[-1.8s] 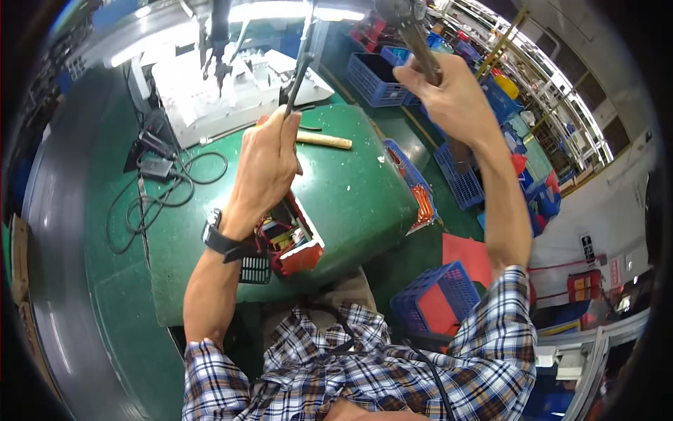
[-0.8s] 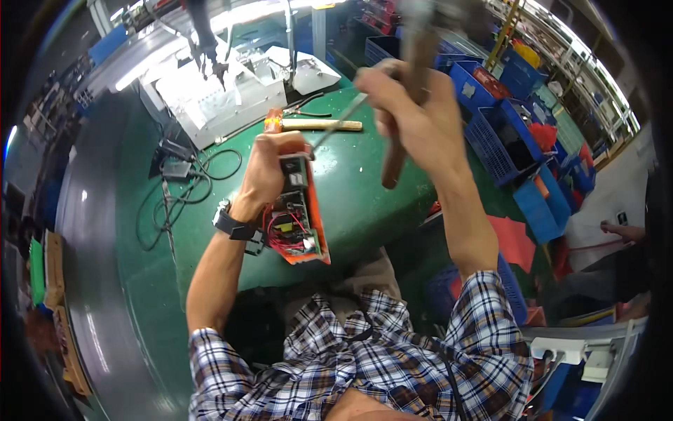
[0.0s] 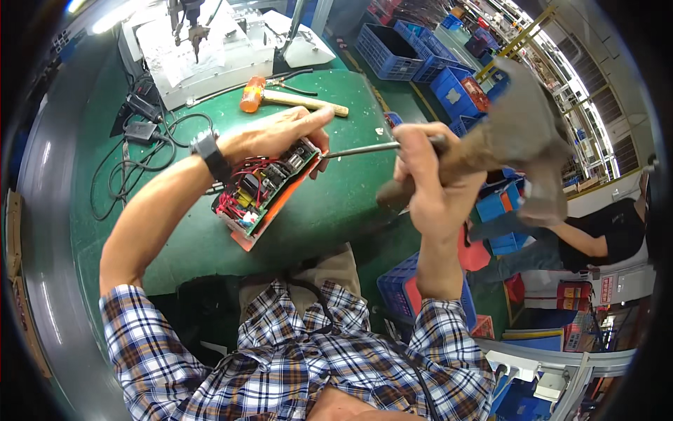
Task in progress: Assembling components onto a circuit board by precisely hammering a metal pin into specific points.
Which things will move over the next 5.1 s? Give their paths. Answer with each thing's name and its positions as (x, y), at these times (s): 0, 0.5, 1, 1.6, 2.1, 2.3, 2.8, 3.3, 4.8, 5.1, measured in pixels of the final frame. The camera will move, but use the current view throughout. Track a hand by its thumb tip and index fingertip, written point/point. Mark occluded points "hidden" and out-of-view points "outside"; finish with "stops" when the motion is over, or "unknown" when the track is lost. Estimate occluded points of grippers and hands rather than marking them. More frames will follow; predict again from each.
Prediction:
claw hammer with wooden handle: (473, 156) (396, 71) (385, 73) (510, 69) (586, 74) (481, 29) (591, 33) (391, 23) (428, 269) (416, 216)
long metal pin: (379, 147) (315, 97) (303, 107) (292, 103) (302, 85) (293, 74) (292, 70) (287, 58) (333, 217) (317, 199)
orange housing with circuit board: (269, 189) (233, 190) (197, 164) (202, 173) (207, 162) (203, 154) (200, 145) (197, 141) (249, 178) (254, 182)
left hand: (334, 108)/(320, 160) (284, 153)/(284, 94) (300, 134)/(291, 114) (295, 111)/(280, 117) (302, 97)/(285, 109) (293, 90)/(281, 104) (289, 84)/(277, 101) (283, 82)/(270, 104) (261, 201)/(246, 197) (269, 204)/(256, 201)
right hand: (404, 134)/(395, 138) (320, 80)/(326, 91) (309, 94)/(316, 100) (433, 78)/(433, 81) (526, 22)/(523, 50) (438, 37)/(450, 46) outside/(530, 4) (389, 48)/(402, 47) (346, 224)/(349, 208) (325, 182)/(328, 183)

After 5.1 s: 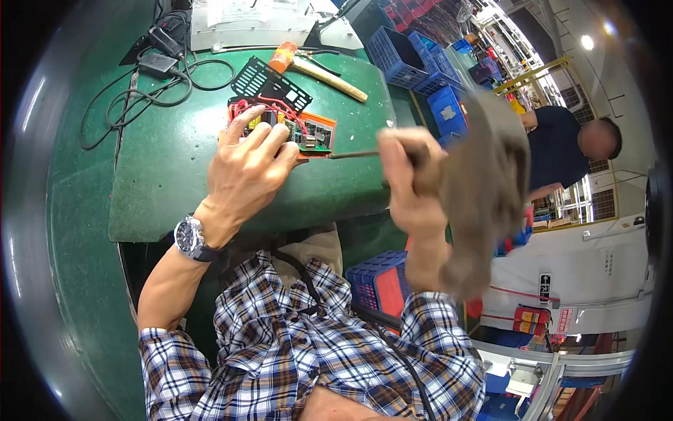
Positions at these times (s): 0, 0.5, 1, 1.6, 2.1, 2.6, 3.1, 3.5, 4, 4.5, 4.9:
claw hammer with wooden handle: (457, 184) (513, 229) (482, 240) (479, 239) (476, 239) (476, 246) (476, 242) (480, 223) (480, 129) (505, 123) (508, 102)
long metal pin: (368, 154) (427, 178) (412, 188) (409, 177) (407, 172) (406, 174) (408, 170) (410, 151) (390, 86) (387, 82) (374, 64)
orange housing with circuit board: (286, 132) (286, 146) (311, 128) (311, 120) (310, 119) (308, 118) (310, 116) (298, 111) (252, 108) (255, 108) (246, 104)
left hand: (295, 158)/(283, 151) (298, 173)/(293, 164) (331, 154)/(298, 150) (331, 144)/(296, 142) (330, 143)/(294, 141) (328, 142)/(293, 138) (330, 140)/(294, 136) (362, 129)/(349, 97) (376, 96)/(346, 94) (386, 91)/(345, 94) (378, 84)/(353, 91)
right hand: (383, 138)/(380, 142) (486, 195)/(471, 181) (452, 212)/(439, 197) (447, 207)/(435, 191) (443, 200)/(434, 189) (438, 205)/(436, 191) (436, 199)/(435, 187) (430, 163)/(424, 156) (435, 131)/(437, 126) (501, 129)/(500, 129) (503, 112)/(503, 119)

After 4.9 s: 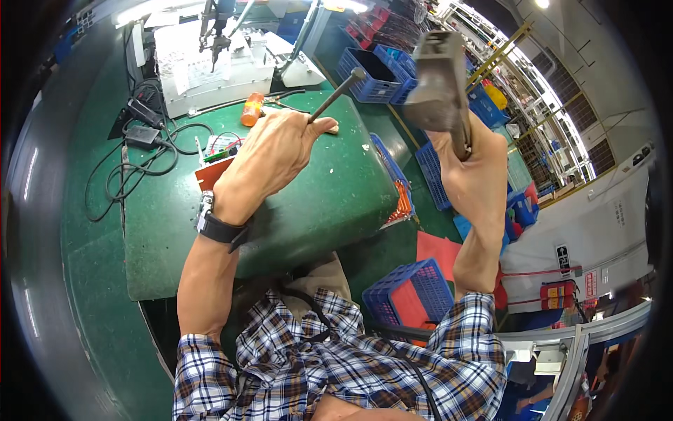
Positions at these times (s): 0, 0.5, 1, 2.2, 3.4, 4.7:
claw hammer with wooden handle: (450, 105) (519, 61) (545, 64) (557, 66) (414, 95) (446, 248)
long metal pin: (325, 105) (329, 95) (327, 96) (335, 95) (331, 100) (359, 214)
orange housing with circuit board: (224, 168) (228, 166) (245, 170) (244, 168) (242, 172) (261, 193)
left hand: (331, 124)/(315, 134) (323, 129)/(319, 120) (328, 126)/(317, 135) (323, 124)/(315, 132) (320, 133)/(311, 140) (276, 222)/(268, 212)
right hand: (447, 118)/(450, 123) (476, 54)/(479, 63) (485, 54)/(486, 71) (490, 37)/(492, 59) (422, 95)/(444, 100) (379, 219)/(381, 206)

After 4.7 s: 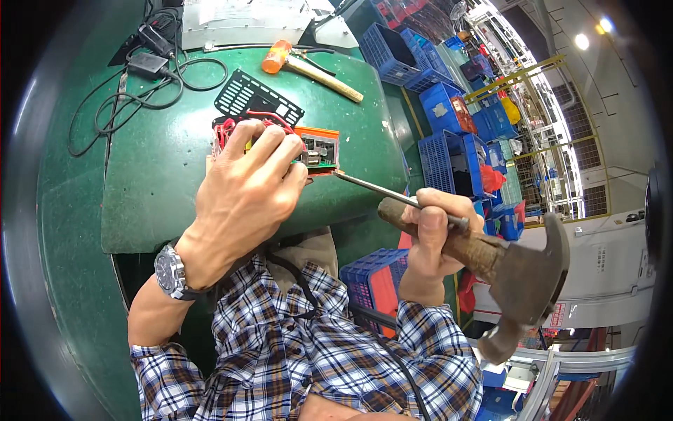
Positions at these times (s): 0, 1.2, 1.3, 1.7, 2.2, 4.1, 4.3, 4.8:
claw hammer with wooden handle: (482, 253) (484, 197) (481, 193) (468, 185) (465, 180) (587, 199) (471, 122) (464, 89)
long metal pin: (397, 196) (405, 152) (404, 146) (391, 131) (389, 124) (383, 88) (387, 102) (369, 73)
orange housing with circuit board: (282, 147) (281, 124) (276, 117) (266, 114) (263, 115) (271, 139) (269, 144) (276, 144)
left hand: (292, 185)/(286, 172) (313, 138)/(284, 133) (309, 133)/(277, 132) (295, 122)/(261, 126) (289, 119)/(258, 122) (373, 93)/(324, 99) (382, 97)/(337, 104) (380, 82)/(349, 96)
right hand: (423, 207)/(420, 193) (453, 166)/(440, 152) (452, 162)/(439, 149) (432, 146)/(419, 137) (421, 137)/(409, 129) (550, 140)/(542, 146) (475, 139)/(474, 140) (473, 107)/(474, 112)

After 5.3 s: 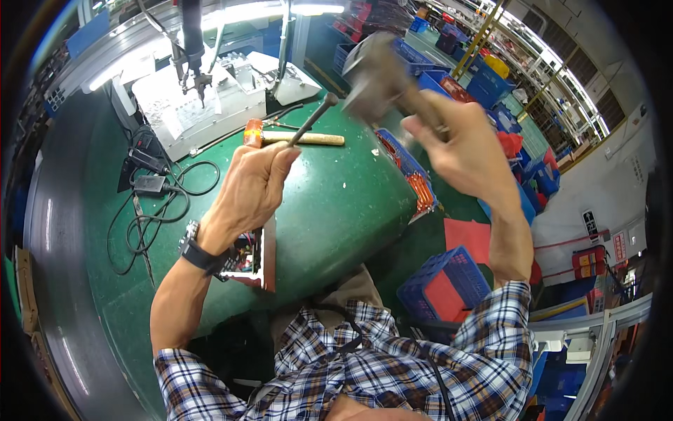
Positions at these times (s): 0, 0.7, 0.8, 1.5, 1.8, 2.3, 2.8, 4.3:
claw hammer with wooden handle: (412, 101) (396, 98) (411, 84) (372, 99) (474, 63) (354, 99) (362, 83) (472, 174)
long metal pin: (300, 133) (291, 122) (296, 127) (272, 114) (280, 119) (249, 112) (301, 125) (379, 181)
orange housing with circuit board: (254, 240) (249, 241) (249, 242) (245, 241) (243, 247) (238, 249) (259, 250) (276, 228)
left hand: (293, 143)/(275, 172) (287, 139)/(269, 173) (291, 140)/(272, 174) (274, 136)/(262, 171) (271, 136)/(261, 171) (256, 133)/(248, 169) (287, 139)/(274, 145) (315, 125)/(324, 195)
right hand: (405, 117)/(415, 113) (393, 114)/(399, 110) (406, 102)/(412, 102) (374, 124)/(384, 124) (459, 30)/(453, 41) (370, 111)/(389, 115) (314, 87)/(315, 107) (427, 167)/(418, 164)

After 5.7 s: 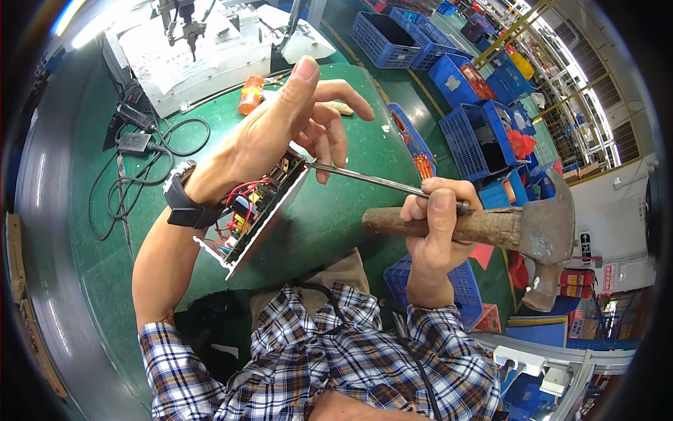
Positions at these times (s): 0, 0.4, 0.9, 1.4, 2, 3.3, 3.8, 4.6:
claw hammer with wooden handle: (492, 226) (493, 227) (493, 237) (497, 207) (498, 200) (522, 300) (498, 323) (579, 172)
long metal pin: (384, 183) (386, 184) (387, 187) (378, 170) (388, 180) (415, 239) (404, 239) (373, 158)
orange housing with circuit board: (258, 210) (258, 212) (261, 212) (254, 193) (252, 206) (279, 212) (263, 209) (246, 213)
left hand: (309, 53)/(363, 126) (308, 54)/(362, 127) (313, 56)/(363, 130) (300, 208)/(293, 139) (307, 182)/(286, 186) (337, 220)/(315, 225) (340, 214)/(318, 188) (361, 168)/(338, 171)
right hand: (442, 193)/(427, 185) (445, 194)/(429, 187) (436, 197)/(426, 189) (415, 170)/(410, 172) (423, 175)/(416, 169) (461, 270)/(459, 252) (438, 263)/(437, 254) (501, 177)/(510, 159)

